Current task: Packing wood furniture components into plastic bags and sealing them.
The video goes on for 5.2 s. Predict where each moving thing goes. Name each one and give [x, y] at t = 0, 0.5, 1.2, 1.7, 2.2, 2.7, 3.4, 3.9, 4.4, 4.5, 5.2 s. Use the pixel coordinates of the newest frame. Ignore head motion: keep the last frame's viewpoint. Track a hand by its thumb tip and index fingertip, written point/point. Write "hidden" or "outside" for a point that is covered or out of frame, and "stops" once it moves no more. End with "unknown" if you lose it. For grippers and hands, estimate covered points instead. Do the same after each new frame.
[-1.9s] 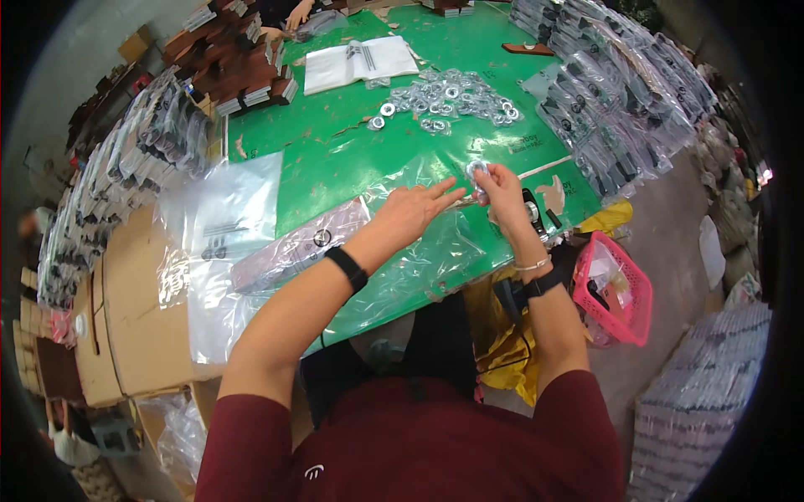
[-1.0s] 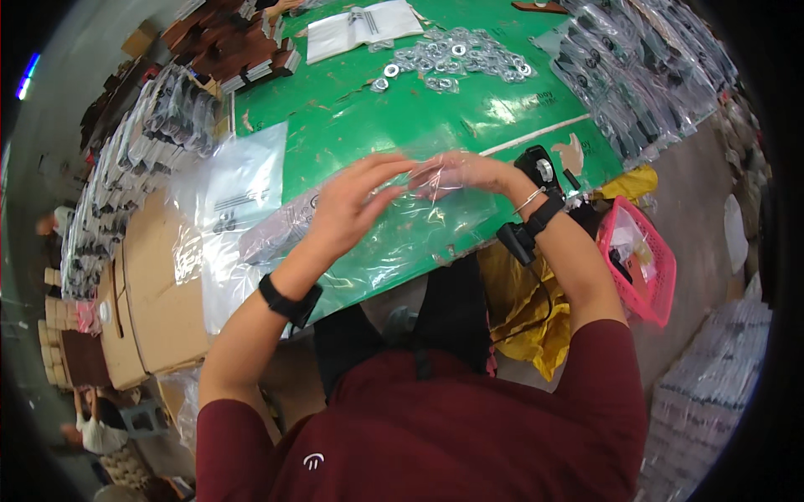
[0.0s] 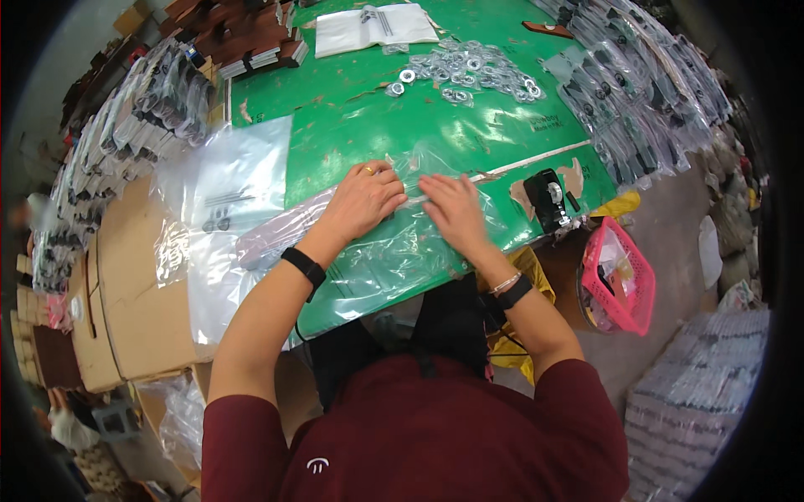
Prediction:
left hand: [404, 201]/[399, 196] [408, 202]/[405, 197] [407, 191]/[418, 170] [373, 151]/[384, 130] [336, 137]/[352, 118] [348, 180]/[362, 172] [361, 191]/[357, 158] [352, 190]/[369, 169] [351, 187]/[368, 183] [350, 187]/[364, 187] [347, 193]/[355, 196]
right hand: [430, 209]/[425, 181] [443, 152]/[454, 142] [451, 159]/[457, 157] [391, 166]/[398, 165] [354, 197]/[354, 192] [347, 299]/[332, 274] [352, 258]/[336, 236] [416, 238]/[435, 206] [434, 265]/[436, 261] [438, 273]/[435, 265] [394, 224]/[387, 216]

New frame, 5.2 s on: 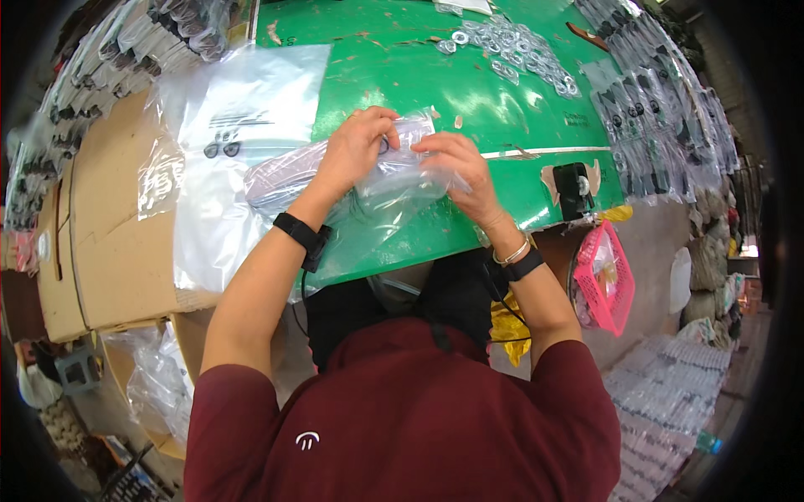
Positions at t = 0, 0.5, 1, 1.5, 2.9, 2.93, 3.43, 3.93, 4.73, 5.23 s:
stack of wood panels in a clear plastic bag: [339, 163] [337, 166] [339, 162] [354, 196] [342, 197] [341, 199] [356, 192] [371, 185] [386, 198] [395, 196]
left hand: [384, 136]/[392, 142] [382, 137]/[386, 119] [307, 282]/[306, 255] [223, 183]/[230, 184] [405, 149]/[398, 149] [398, 149]/[391, 149] [399, 146]/[387, 158] [429, 153]/[429, 144] [428, 176]/[450, 173] [449, 195]/[450, 176]
right hand: [432, 179]/[425, 170] [408, 141]/[404, 124] [407, 134]/[405, 117] [422, 164]/[421, 146] [432, 150]/[432, 147] [424, 149]/[426, 145] [422, 139]/[421, 150] [458, 150]/[453, 145] [471, 160]/[463, 138] [565, 202]/[588, 190]

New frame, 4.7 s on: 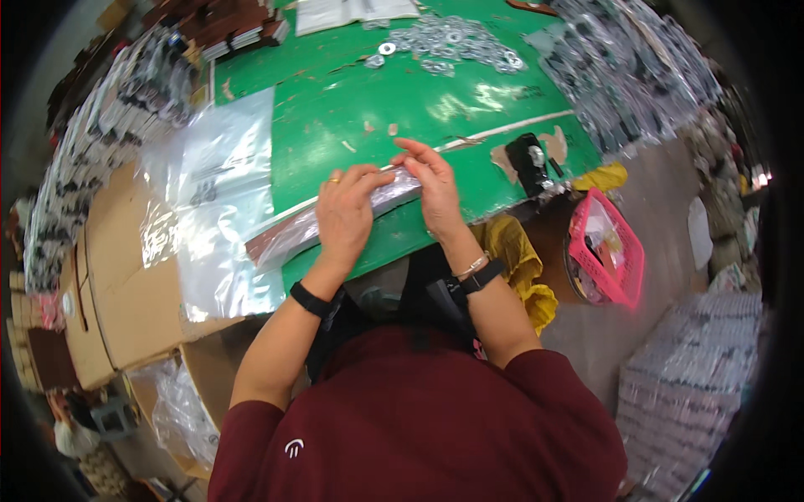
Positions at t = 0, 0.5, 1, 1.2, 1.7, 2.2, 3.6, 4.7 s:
stack of wood panels in a clear plastic bag: [334, 216] [339, 213] [340, 212] [341, 211] [340, 212] [341, 237] [347, 223] [331, 220]
left hand: [366, 188]/[387, 180] [391, 200]/[387, 183] [389, 200]/[386, 182] [389, 199]/[386, 182] [391, 202]/[389, 183] [405, 221]/[414, 197] [407, 209]/[399, 183] [300, 268]/[258, 228]
right hand: [407, 162]/[397, 144] [529, 178]/[553, 160] [552, 182]/[558, 174] [557, 204]/[557, 195] [536, 201]/[538, 206] [413, 178]/[417, 183] [419, 196]/[439, 170] [407, 209]/[387, 154]

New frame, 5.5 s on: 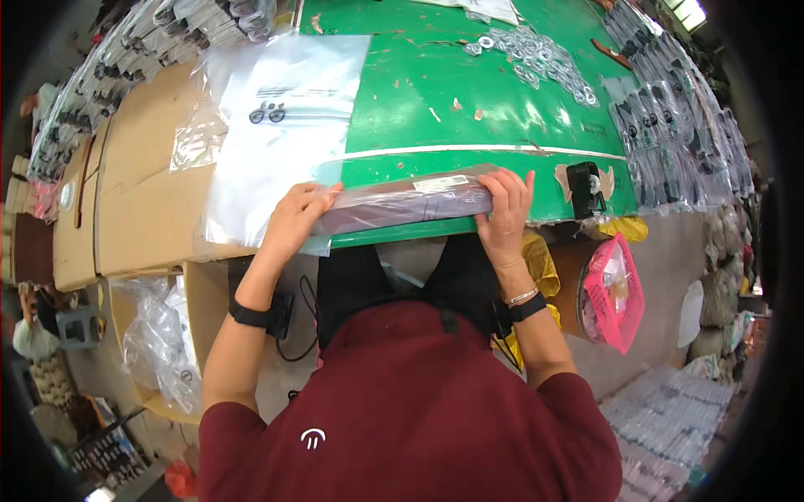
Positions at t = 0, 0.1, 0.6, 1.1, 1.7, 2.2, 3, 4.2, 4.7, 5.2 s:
stack of wood panels in a clear plastic bag: [408, 201] [418, 188] [445, 152] [444, 157] [448, 159] stops
left hand: [328, 200]/[334, 190] [337, 201]/[342, 184] [389, 202]/[377, 175] [384, 202]/[371, 181] [383, 202]/[372, 181] [396, 197]/[380, 172] [404, 202]/[398, 168] [380, 204]/[385, 176] [452, 184]/[462, 130] [448, 178]/[449, 127]
right hand: [482, 205]/[482, 175] [491, 189]/[492, 161] [581, 204]/[603, 197] [592, 212]/[599, 209] [585, 221]/[584, 221] [537, 210]/[535, 213] [409, 188]/[416, 193] [426, 217]/[435, 211] [577, 199]/[596, 195] [594, 225]/[597, 221]

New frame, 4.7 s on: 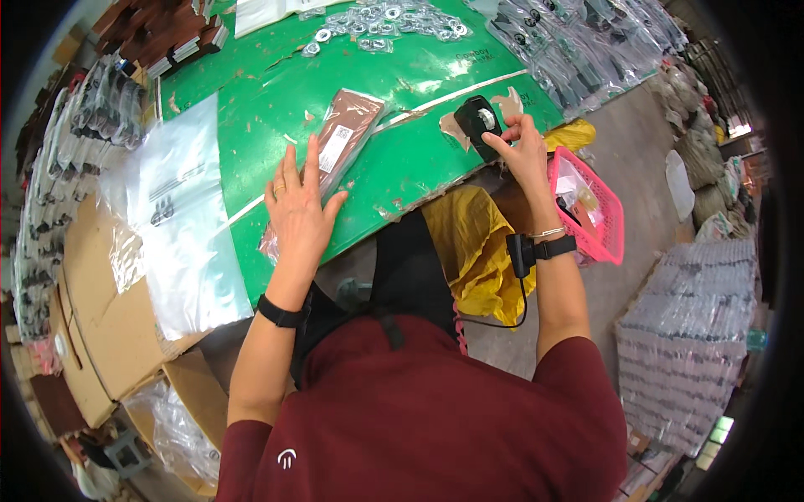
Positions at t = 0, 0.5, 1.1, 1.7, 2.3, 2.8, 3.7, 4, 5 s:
stack of wood panels in a clear plastic bag: [323, 169] [323, 167] [324, 167] [327, 169] [325, 161] [331, 172] [290, 187] [303, 175] [240, 248]
left hand: [337, 194]/[314, 141] [333, 189]/[306, 143] [337, 189]/[306, 141] [341, 189]/[326, 142] [328, 171]/[323, 142] [304, 174]/[319, 156] [334, 236]/[273, 192] [327, 240]/[276, 196] [192, 307]/[229, 264]
right hand: [487, 139]/[508, 124] [518, 157]/[520, 151] [471, 172]/[470, 173] [346, 159]/[356, 160] [353, 163]/[363, 145] [357, 164]/[361, 145] [380, 169]/[378, 157] [390, 163]/[389, 152] [360, 213]/[375, 164]

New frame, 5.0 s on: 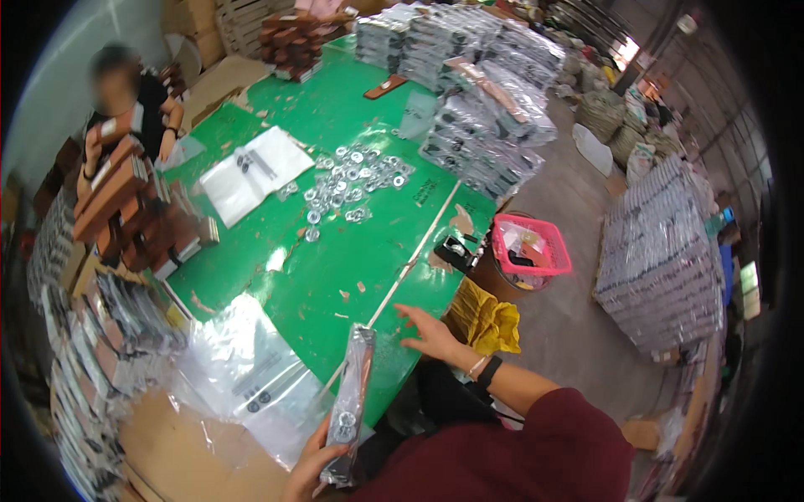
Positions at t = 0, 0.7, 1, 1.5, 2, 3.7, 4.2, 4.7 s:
stack of wood panels in a clear plastic bag: [350, 402] [510, 348] [592, 288] [623, 247] [643, 201] [521, 55] stops
left hand: [348, 451]/[340, 414] [381, 330]/[442, 335] [561, 288]/[551, 276] [603, 245]/[590, 235] [623, 211]/[609, 197] [524, 74]/[501, 68] [483, 141]/[472, 111] [520, 172]/[501, 194]
right hand: [407, 343]/[401, 308] [534, 371]/[532, 337] [586, 331]/[588, 311] [619, 292]/[619, 272] [641, 235]/[642, 217] [556, 104]/[549, 104] [552, 112]/[545, 113] [479, 78]/[454, 86]

